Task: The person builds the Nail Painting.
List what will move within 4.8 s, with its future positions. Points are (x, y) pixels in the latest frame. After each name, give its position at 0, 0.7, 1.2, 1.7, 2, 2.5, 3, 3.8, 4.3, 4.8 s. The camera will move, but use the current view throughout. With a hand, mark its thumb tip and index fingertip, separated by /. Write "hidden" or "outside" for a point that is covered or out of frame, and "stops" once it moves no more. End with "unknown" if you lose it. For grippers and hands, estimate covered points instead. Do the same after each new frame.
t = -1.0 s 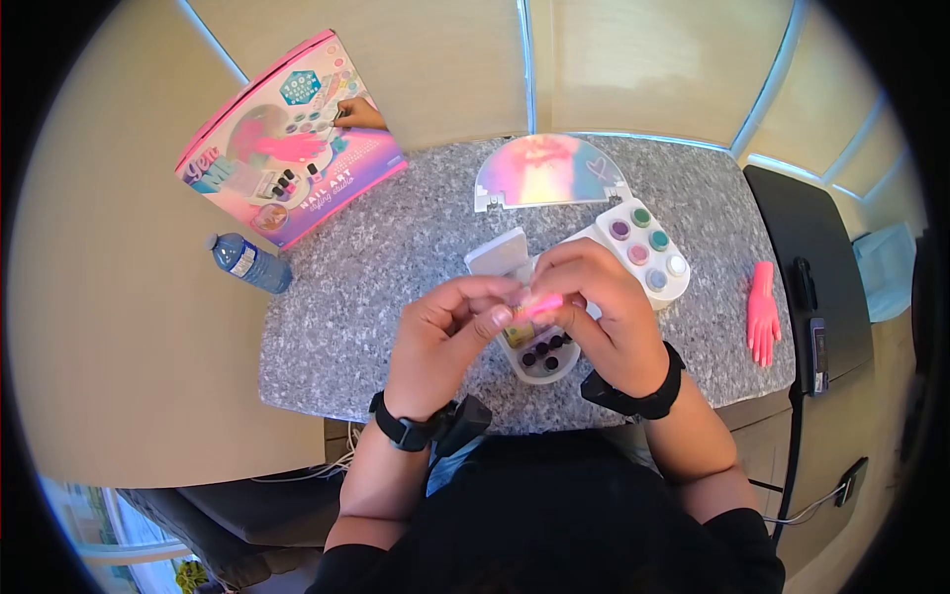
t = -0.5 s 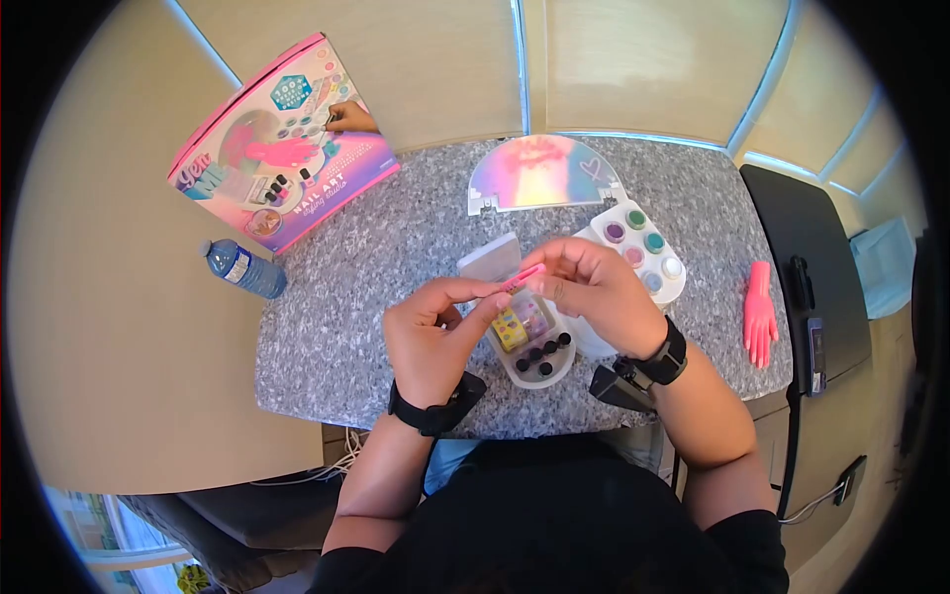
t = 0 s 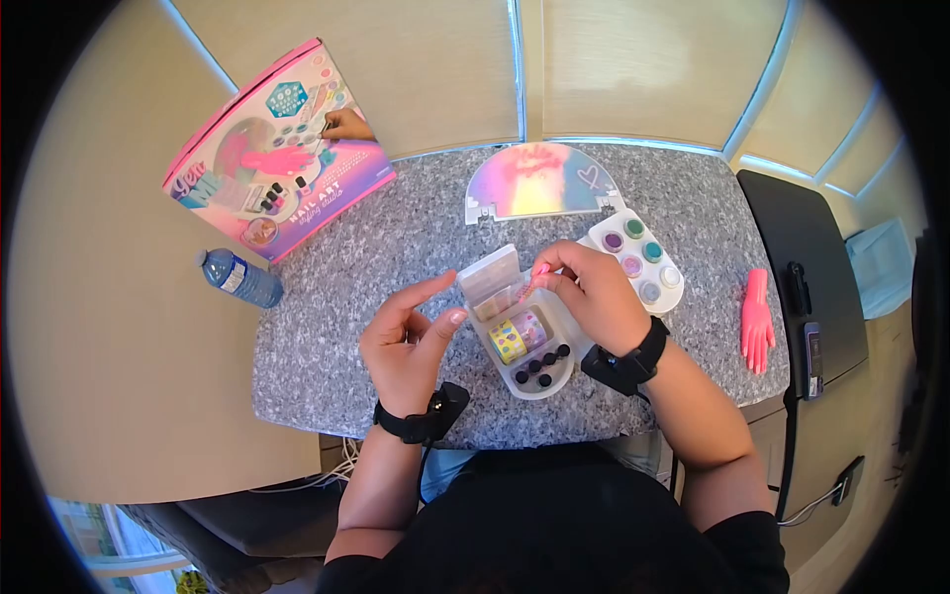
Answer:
pink practice hand: (757, 321) (757, 321) (757, 321) (756, 292) (682, 264) (596, 278) (584, 286) (611, 287) stops
holographic semicircular backdrop: (542, 183) (542, 183) (542, 183) (542, 183) (542, 183) (542, 183) (542, 183) (542, 183) (552, 191) (571, 199)
left hand: (464, 309)/(441, 273) (469, 320)/(447, 282) (461, 314)/(440, 279) (468, 323)/(457, 293) (468, 322)/(459, 293) (482, 350)/(464, 294) (480, 369)/(468, 317) (457, 207)/(451, 197) (488, 224)/(492, 232) (483, 259)/(497, 252)
right hand: (537, 280)/(539, 272) (531, 282)/(533, 274) (685, 242)/(697, 226) (743, 315)/(767, 265) (709, 271)/(676, 221) (594, 319)/(601, 261) (583, 328)/(580, 271) (649, 167)/(631, 179) (633, 193)/(625, 193) (642, 208)/(632, 202)

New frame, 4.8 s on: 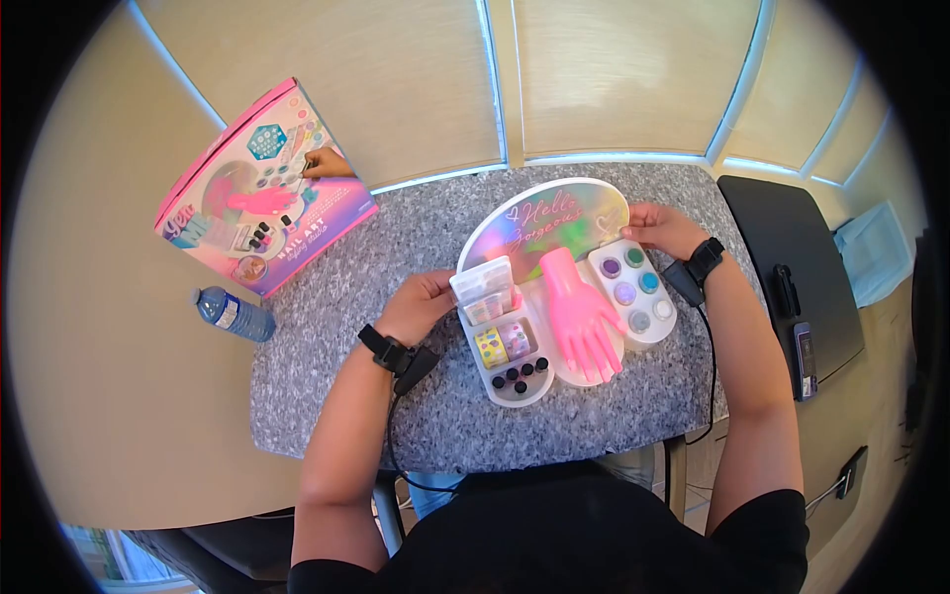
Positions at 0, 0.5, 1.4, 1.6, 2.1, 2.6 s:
white nail art station base: (567, 319) (567, 319) (567, 319) (567, 319) (567, 311) (534, 248)
left hand: (464, 289)/(478, 281) (458, 303)/(476, 293) (433, 317)/(431, 286) (409, 348)/(438, 328) (402, 332)/(449, 330) (401, 238)/(428, 243)
right hand: (620, 226)/(609, 221) (624, 240)/(613, 236) (654, 261)/(643, 229) (690, 282)/(660, 278) (695, 304)/(670, 289) (651, 234)/(629, 233)

